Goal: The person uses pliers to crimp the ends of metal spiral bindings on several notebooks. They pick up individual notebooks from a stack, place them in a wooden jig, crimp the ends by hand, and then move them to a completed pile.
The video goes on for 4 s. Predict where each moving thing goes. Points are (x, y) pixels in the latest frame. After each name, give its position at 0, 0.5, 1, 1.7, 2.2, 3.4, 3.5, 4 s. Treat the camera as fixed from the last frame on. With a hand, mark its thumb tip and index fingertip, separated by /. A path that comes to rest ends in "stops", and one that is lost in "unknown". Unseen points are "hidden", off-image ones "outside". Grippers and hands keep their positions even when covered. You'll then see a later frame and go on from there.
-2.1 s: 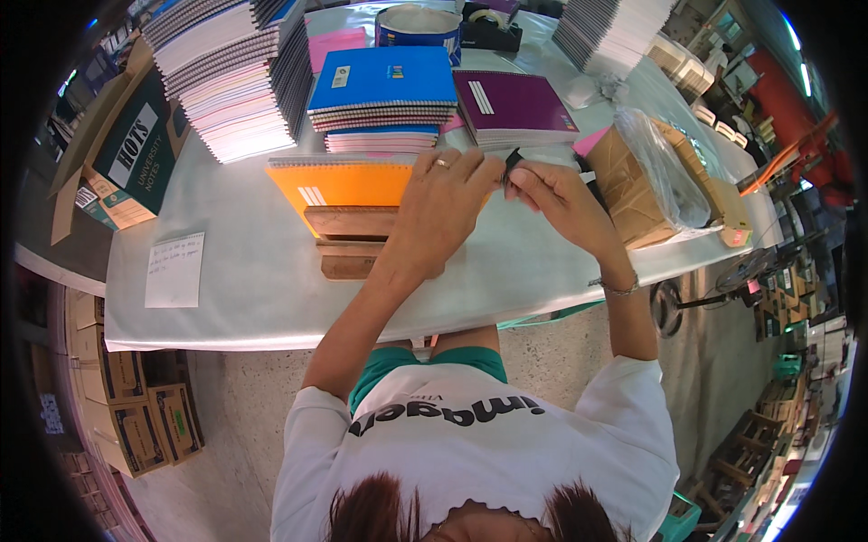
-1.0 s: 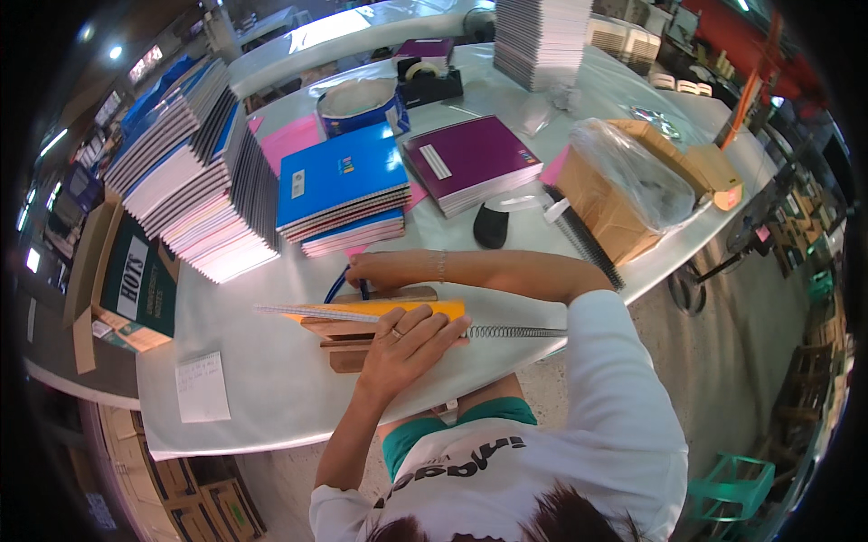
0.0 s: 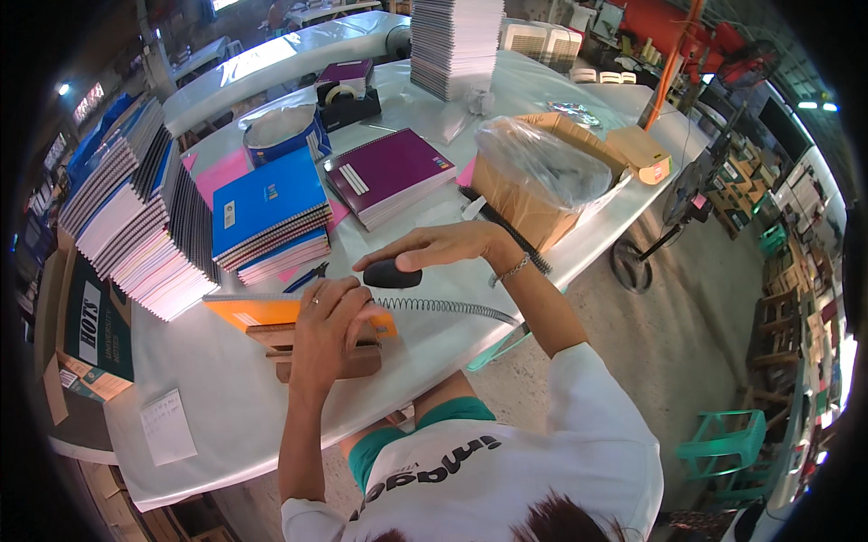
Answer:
orange notebook: (278, 316) (323, 318) (294, 322) (319, 312) (316, 313) (317, 307) (321, 299) (315, 305)
black rubber pad: (392, 274) (382, 260) (399, 259) (401, 244) (367, 252) (346, 244) (389, 217) (306, 246)
metal spiral coil: (445, 306) (434, 292) (430, 279) (422, 260) (397, 273) (392, 254) (405, 238) (379, 267)
left hand: (379, 316)/(366, 292) (370, 310)/(337, 306) (378, 305)/(334, 277) (345, 295)/(307, 279) (342, 289)/(305, 278) (315, 285)/(272, 273) (312, 284)/(271, 271) (300, 292)/(265, 279)
right hand: (398, 269)/(363, 264) (373, 260)/(357, 250) (390, 285)/(386, 258) (368, 266)/(383, 251) (359, 250)/(346, 257) (348, 252)/(347, 241) (366, 243)/(368, 220) (287, 246)/(286, 254)

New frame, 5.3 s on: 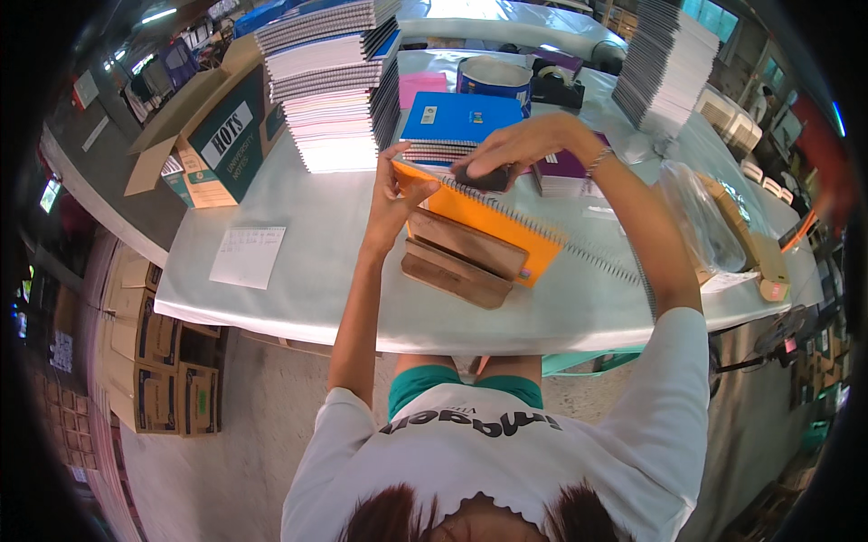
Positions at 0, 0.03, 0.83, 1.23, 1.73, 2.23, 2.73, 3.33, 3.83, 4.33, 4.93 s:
orange notebook: (475, 220) (475, 218) (472, 222) (473, 219) (469, 219) (477, 216) (487, 214) (497, 231) (487, 250) (502, 242) (509, 240)
wooden jig: (462, 259) (463, 259) (458, 260) (460, 259) (455, 260) (461, 258) (470, 255) (488, 274) (484, 275) (496, 271) (499, 277)
blue-handled pliers: hidden hidden hidden hidden hidden hidden hidden (478, 201) (478, 201) (504, 203) (556, 199)
black rubber pad: (483, 175) (500, 181) (457, 174) (451, 169) (475, 185) (485, 186) (507, 183) (555, 195) (541, 207) (580, 217) (580, 217)
metal spiral coil: (534, 228) (527, 222) (512, 224) (506, 215) (490, 203) (487, 197) (505, 197) (509, 209) (513, 244) (509, 243) (507, 235)
left hand: (438, 183)/(410, 148) (437, 182)/(410, 148) (417, 184)/(410, 163) (415, 181)/(410, 160) (404, 180)/(398, 157) (411, 176)/(402, 147) (419, 176)/(415, 151) (423, 233)/(411, 209) (426, 277)/(416, 264) (413, 269)/(404, 257) (411, 254)/(405, 236)
right hand: (491, 191)/(478, 179) (488, 195)/(481, 186) (440, 163)/(436, 174) (436, 156)/(434, 170) (461, 191)/(467, 183) (452, 199)/(458, 186) (481, 187)/(484, 186) (607, 258)/(628, 243) (540, 204)/(537, 196) (495, 229)/(491, 227) (550, 209)/(548, 192)

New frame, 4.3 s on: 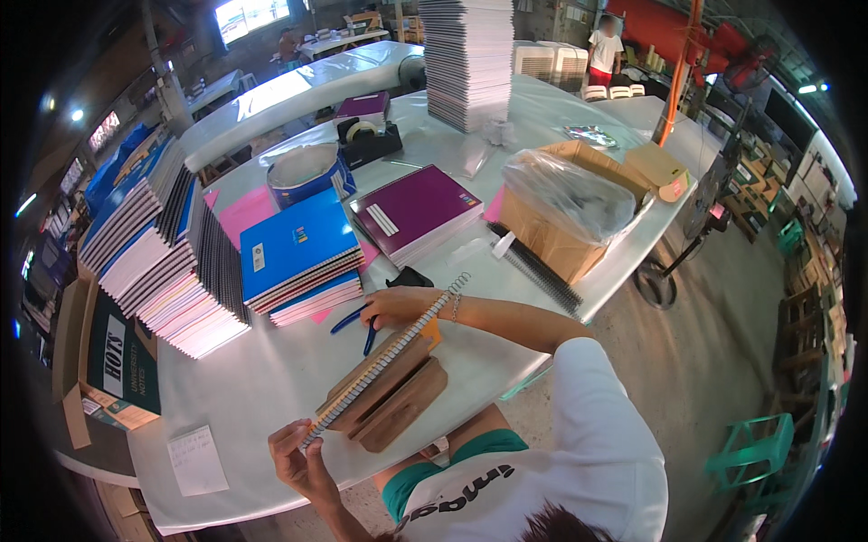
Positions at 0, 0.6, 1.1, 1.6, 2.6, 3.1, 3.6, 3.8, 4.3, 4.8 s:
orange notebook: (380, 363) (385, 355) (365, 369) (363, 378) (369, 365) (369, 368) (371, 363) (370, 363) (372, 355) (366, 374)
wooden jig: (391, 393) (393, 391) (382, 396) (404, 387) (407, 380) (403, 386) (412, 376) (412, 375) (409, 377) (402, 388)
blue-handled pliers: (361, 322) (409, 282) (511, 320) (301, 482) (296, 498) (409, 427) (298, 480) (297, 480) (304, 497) (489, 355)
metal spiral coil: (387, 359) (380, 352) (360, 360) (358, 366) (357, 356) (362, 358) (359, 355) (357, 354) (355, 347) (359, 366)
left hand: (319, 436)/(305, 431) (309, 424)/(294, 413) (298, 427)/(291, 416) (320, 416)/(310, 401) (316, 419)/(307, 402) (319, 415)/(313, 405) (316, 418)/(305, 399) (317, 418)/(305, 400) (320, 418)/(307, 400) (311, 418)/(309, 402)
right hand: (375, 331)/(371, 329) (416, 275)/(406, 260) (537, 293)/(501, 299) (367, 471)/(344, 423) (354, 444)/(334, 465) (454, 366)/(445, 343) (353, 469)/(333, 419) (351, 470)/(331, 421) (356, 445)/(328, 456) (506, 341)/(497, 314)

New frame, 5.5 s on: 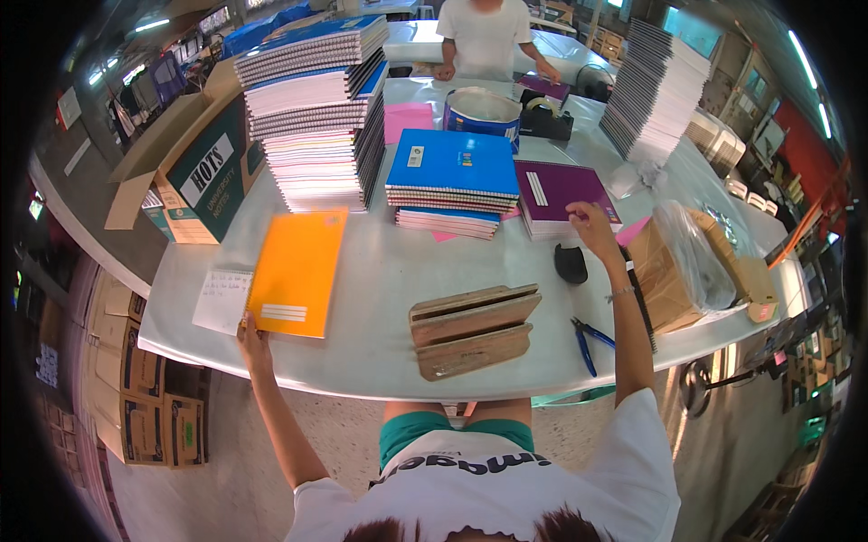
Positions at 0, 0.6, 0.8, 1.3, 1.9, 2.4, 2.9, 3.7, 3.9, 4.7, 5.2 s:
purple notebook: (563, 194) (563, 194) (563, 194) (565, 197) (616, 178) (586, 244) (577, 252) (572, 247) (534, 288) (447, 264) (452, 271)
wooden jig: (473, 332) (473, 332) (470, 333) (464, 315) (475, 319) stops
left hand: (246, 312)/(249, 308) (363, 331)/(341, 302) (430, 350)/(416, 316) (412, 316)/(397, 288) (389, 310)/(385, 294) (374, 306)/(373, 297) (356, 276)/(355, 265) (361, 273)/(360, 262) (362, 269)/(363, 248) (366, 241)/(349, 215) (501, 282)/(482, 241)
right hand: (569, 218)/(568, 208) (601, 200)/(606, 205) (598, 204)/(604, 213) (603, 206)/(611, 213) (654, 216)/(660, 209) (607, 296)/(619, 283) (605, 299)/(620, 281) (598, 300)/(612, 282) (578, 305)/(591, 286) (621, 283)/(630, 268) (627, 269)/(625, 256)

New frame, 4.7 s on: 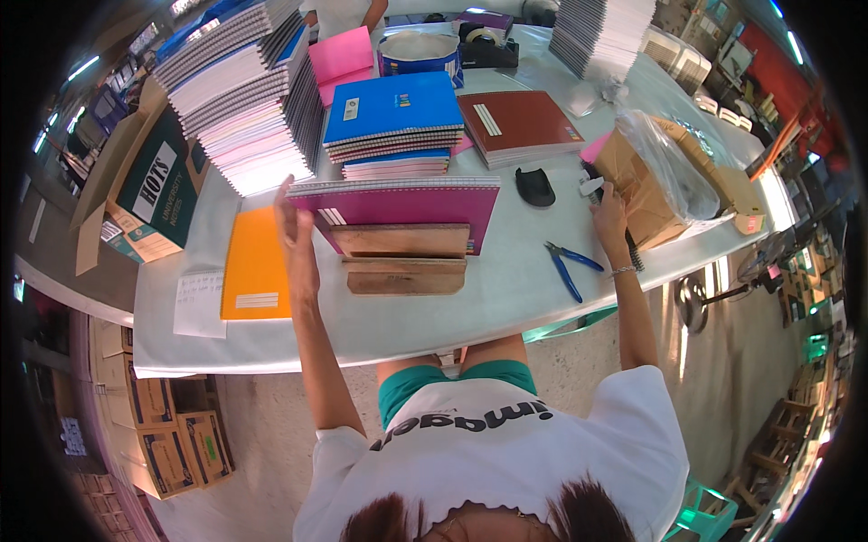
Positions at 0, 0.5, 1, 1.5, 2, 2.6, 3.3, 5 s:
purple notebook: (400, 207) (399, 212) (393, 206) (389, 206) (386, 206) stops
black rubber pad: (534, 187) (534, 187) (534, 187) (534, 187) (534, 187) (534, 187) (531, 188) (511, 164)
metal spiral coil: (613, 220) (621, 218) (552, 185) (550, 193) (550, 198) (558, 202) (551, 204) (534, 197)
left hand: (309, 203)/(290, 181) (456, 215)/(424, 174) (497, 195)/(471, 180) (504, 199)/(476, 181) (507, 205)/(479, 183) (495, 194)/(481, 176) (496, 201)/(493, 186) (484, 198)/(454, 168)
right hand: (596, 203)/(603, 186) (599, 186)/(595, 173) (529, 187)/(519, 169) (531, 198)/(517, 181) (527, 197)/(517, 183) (515, 186)/(519, 185) (538, 219)/(519, 176) (511, 159)/(485, 162)

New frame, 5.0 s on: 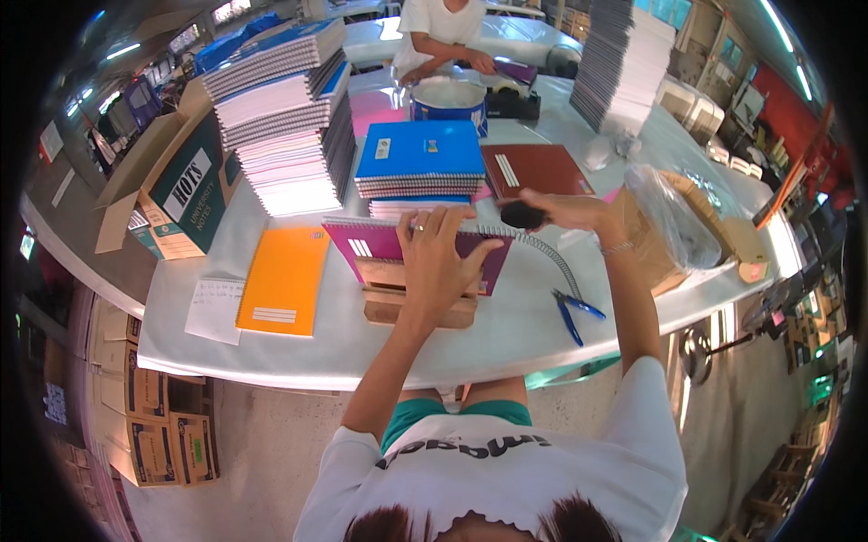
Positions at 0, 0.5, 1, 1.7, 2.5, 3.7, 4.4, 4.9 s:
purple notebook: (403, 244) (430, 246) (429, 247) (425, 250) (425, 252) (436, 245) (430, 239) (422, 248)
black rubber pad: (522, 214) (514, 222) (503, 213) (488, 193) (453, 212) (499, 206) (418, 197) (446, 207)
metal spiral coil: (541, 245) (550, 241) (531, 246) (518, 230) (502, 240) (477, 217) (446, 206) (445, 224)
left hand: (496, 244)/(471, 215) (478, 240)/(436, 220) (473, 247)/(438, 228) (459, 235)/(423, 199) (418, 234)/(382, 215) (403, 229)/(362, 207) (382, 225)/(353, 204) (380, 230)/(343, 203)
right hand: (523, 210)/(499, 211) (510, 240)/(493, 226) (515, 185)/(477, 201) (490, 201)/(466, 208) (443, 199)/(425, 205) (475, 213)/(477, 199) (396, 211)/(391, 192) (414, 228)/(421, 219)

